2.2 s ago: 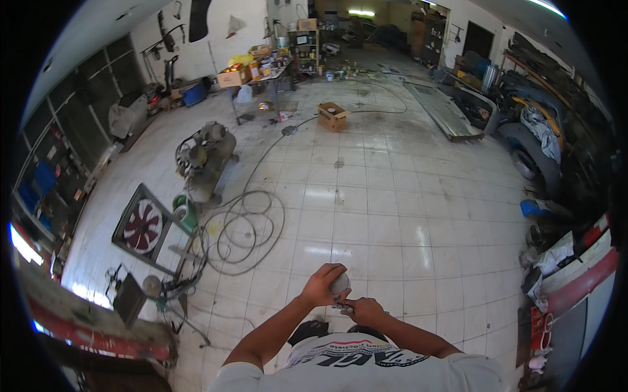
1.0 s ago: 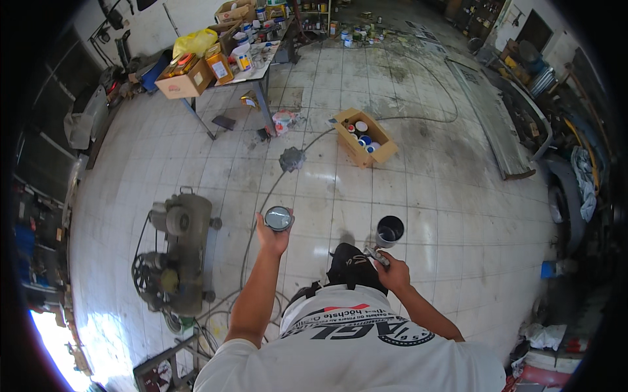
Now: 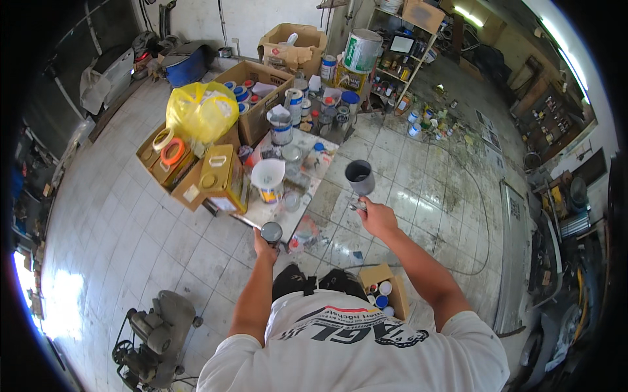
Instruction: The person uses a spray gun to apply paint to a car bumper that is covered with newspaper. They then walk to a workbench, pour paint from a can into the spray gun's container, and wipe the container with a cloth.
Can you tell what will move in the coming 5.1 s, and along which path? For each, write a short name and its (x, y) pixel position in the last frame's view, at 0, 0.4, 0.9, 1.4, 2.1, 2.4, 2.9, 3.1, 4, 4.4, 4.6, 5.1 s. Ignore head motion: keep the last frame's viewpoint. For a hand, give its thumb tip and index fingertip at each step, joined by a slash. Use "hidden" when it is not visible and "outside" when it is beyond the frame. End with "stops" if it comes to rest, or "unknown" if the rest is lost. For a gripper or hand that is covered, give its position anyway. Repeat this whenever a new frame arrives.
metal spray gun with cup: (362, 185) (306, 117) (298, 112) (295, 108) (285, 110) (279, 124) (271, 142) (280, 141) (302, 128) (306, 130) (304, 127) (300, 129)
round metal cup lid: (271, 232) (269, 220) stops
gold and yellow thinner can: (225, 179) (225, 179) (217, 182) (215, 179) (211, 175) (212, 145) (237, 129) (248, 123) (202, 143) (211, 161) (218, 166) (215, 180)
left hand: (254, 225)/(265, 226) (251, 223)/(246, 230) (233, 204)/(199, 212) (233, 194)/(195, 197) (227, 189)/(194, 190) (216, 170)/(178, 144) (234, 145)/(220, 97) (246, 136)/(235, 89) (203, 162)/(171, 142) (214, 175)/(181, 163) (222, 179)/(189, 174) (223, 198)/(194, 192)
right hand: (360, 211)/(362, 200) (315, 134)/(311, 130) (308, 122)/(307, 124) (310, 121)/(309, 120) (297, 125)/(297, 121) (291, 141)/(288, 134) (287, 162)/(278, 155) (294, 162)/(286, 155) (316, 150)/(308, 140) (323, 151)/(314, 145) (321, 149)/(311, 140) (319, 149)/(307, 139)

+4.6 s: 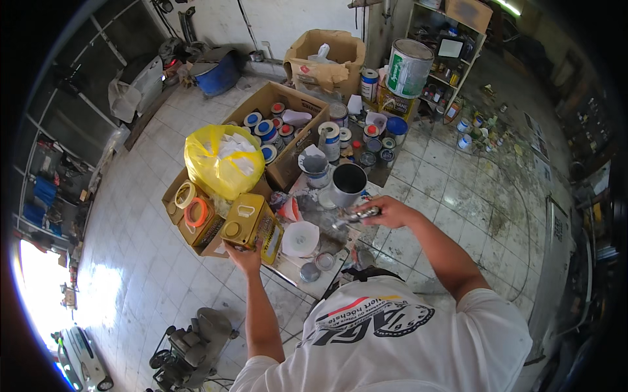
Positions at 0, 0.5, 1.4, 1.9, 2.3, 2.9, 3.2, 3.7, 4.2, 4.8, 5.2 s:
metal spray gun with cup: (346, 194) (342, 197) (328, 132) (318, 129) (313, 133) (322, 136) (325, 140) (329, 141) (333, 145) (336, 150) (328, 147)
gold and yellow thinner can: (253, 226) (252, 241) (251, 238) (252, 237) (248, 239) (251, 236) stops
left hand: (259, 239)/(223, 235) (261, 256)/(230, 251) (262, 255)/(230, 249) (264, 254)/(233, 249) (259, 255)/(224, 253) (265, 254)/(229, 249) (262, 255)/(228, 249) (262, 255)/(232, 249) (264, 255)/(233, 250) (264, 255)/(229, 249) (264, 255)/(227, 251)
right hand: (365, 223)/(354, 210) (363, 223)/(349, 210) (331, 152)/(330, 142) (323, 152)/(321, 141) (321, 156)/(318, 143) (329, 157)/(326, 146) (331, 161)/(330, 150) (333, 163)/(331, 152) (342, 165)/(338, 154) (349, 161)/(350, 161) (349, 159)/(348, 154)

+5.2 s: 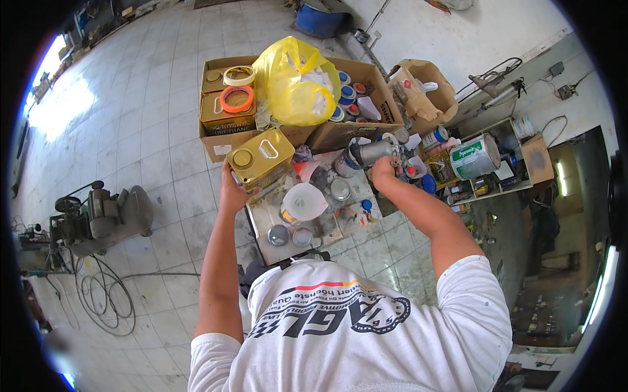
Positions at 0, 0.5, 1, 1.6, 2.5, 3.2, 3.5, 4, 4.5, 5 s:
metal spray gun with cup: (379, 152) (384, 146) (382, 142) (393, 137) (383, 138) (387, 152) (392, 149) (379, 146) (372, 149) (376, 151)
gold and yellow thinner can: (261, 161) (265, 158) (263, 159) (257, 162) (250, 160) (256, 161) (263, 158) (310, 130) (356, 138) (363, 141)
left hand: (259, 188)/(229, 155) (264, 186)/(235, 153) (261, 186)/(232, 153) (258, 187)/(231, 154) (258, 205)/(229, 187) (258, 187)/(236, 159) (265, 180)/(238, 151) (302, 150)/(293, 90) (357, 151)/(370, 98) (360, 152)/(370, 99)
right hand: (386, 175)/(388, 171) (393, 168)/(393, 159) (391, 164)/(391, 158) (380, 153)/(388, 144) (373, 159)/(378, 149) (379, 174)/(385, 164) (379, 169)/(385, 160) (372, 169)/(377, 160) (369, 175)/(368, 164) (371, 176)/(370, 165)

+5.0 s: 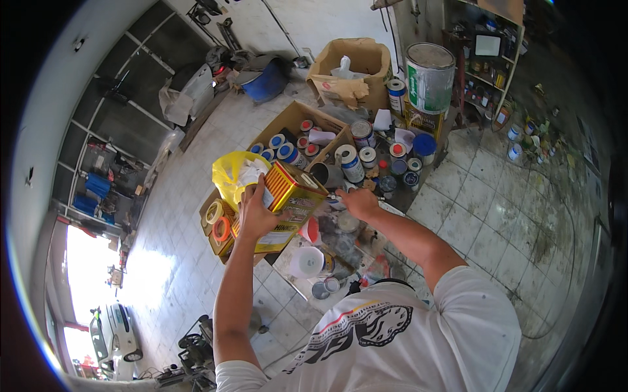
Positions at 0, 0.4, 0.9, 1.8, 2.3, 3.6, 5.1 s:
metal spray gun with cup: (332, 179) (340, 172) (331, 172) (342, 226) (338, 241) (353, 199) (337, 211)
round metal cup lid: (321, 290) (321, 290) (321, 290) (323, 288) (291, 280) (346, 184) (327, 196)
gold and yellow thinner can: (285, 204) (264, 210) (250, 253) (263, 264) stops
left hand: (289, 214)/(260, 174) (270, 228)/(230, 207) (261, 265)/(230, 261) (336, 296)/(316, 277) (304, 286)/(287, 277) (251, 244)/(234, 241) (257, 251)/(243, 250)
right hand: (346, 202)/(338, 193) (344, 196)/(343, 186) (343, 199)/(340, 186) (360, 243)/(348, 233) (357, 263)/(348, 252) (366, 227)/(362, 214) (355, 224)/(350, 215)

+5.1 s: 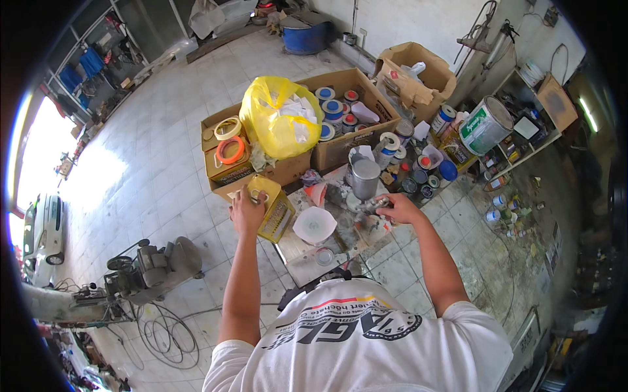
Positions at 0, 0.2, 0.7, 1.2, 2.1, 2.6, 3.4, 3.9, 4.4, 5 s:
metal spray gun with cup: (366, 187) (367, 180) (369, 184) (375, 182) (364, 196) (381, 202) (384, 194) (403, 167) (385, 183) (389, 173)
round metal cup lid: (367, 170) (367, 164) (372, 165) (376, 165) (362, 181) (382, 188) (384, 179) (422, 145) (394, 149) (390, 149)
white cloth: hidden hidden hidden hidden (288, 111) (286, 116) (291, 99) (348, 139) (377, 151) (377, 154)
left hand: (263, 192)/(244, 184) (263, 193)/(245, 186) (262, 192)/(244, 184) (262, 192)/(244, 185) (288, 120)/(283, 111) (278, 136)/(279, 121) (272, 92)/(268, 90) (369, 122)/(362, 110) (384, 136)/(383, 132) (383, 163)/(360, 134)
right hand: (378, 207)/(376, 197) (377, 205)/(376, 193) (379, 208)/(376, 198) (385, 205)/(383, 195) (372, 222)/(370, 210) (385, 226)/(384, 214) (385, 222)/(384, 210) (398, 195)/(426, 162) (389, 219)/(400, 171) (384, 212)/(398, 169)

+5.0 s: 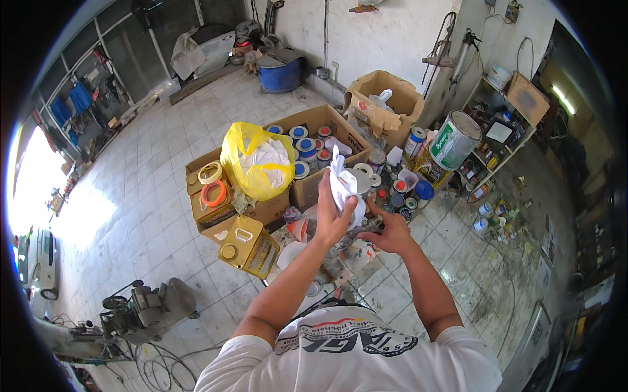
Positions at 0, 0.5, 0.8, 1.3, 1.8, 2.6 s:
metal spray gun with cup: (359, 204) (342, 227) (334, 223) (342, 233) (329, 236) (331, 244)
round metal cup lid: (358, 181) (344, 200) (339, 197) (345, 210) (325, 219) (317, 227)
white cloth: (343, 188) (323, 189) (300, 194) (210, 197) (240, 243) (240, 243)
left hand: (349, 196)/(327, 171) (311, 168)/(331, 169) (298, 185)/(306, 173) (222, 212)/(218, 202) (298, 251)/(289, 217) (326, 255)/(322, 205)
right hand: (359, 241)/(368, 199) (355, 258)/(357, 209) (354, 256)/(355, 208) (359, 263)/(360, 219) (345, 265)/(342, 224) (348, 267)/(343, 238)

